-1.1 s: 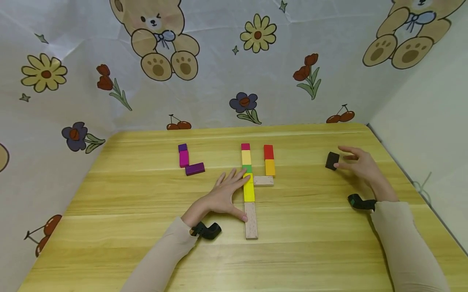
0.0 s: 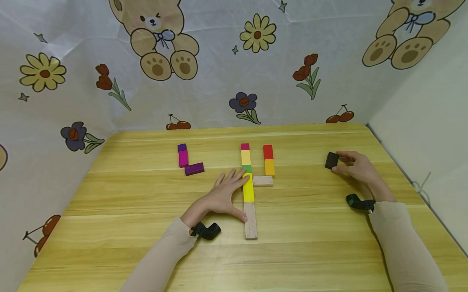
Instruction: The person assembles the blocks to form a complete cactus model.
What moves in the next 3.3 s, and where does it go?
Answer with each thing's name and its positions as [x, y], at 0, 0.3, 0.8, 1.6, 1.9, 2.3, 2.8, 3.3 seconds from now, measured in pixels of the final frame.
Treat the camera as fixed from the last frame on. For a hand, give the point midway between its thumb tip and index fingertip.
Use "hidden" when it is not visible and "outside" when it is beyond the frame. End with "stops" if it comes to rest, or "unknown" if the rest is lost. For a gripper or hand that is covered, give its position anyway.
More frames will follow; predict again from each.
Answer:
black rectangular block: [331, 161] [331, 161] [304, 133] [247, 129] [244, 135] stops
right hand: [337, 160] [337, 159] [309, 132] [252, 129] [248, 134] stops

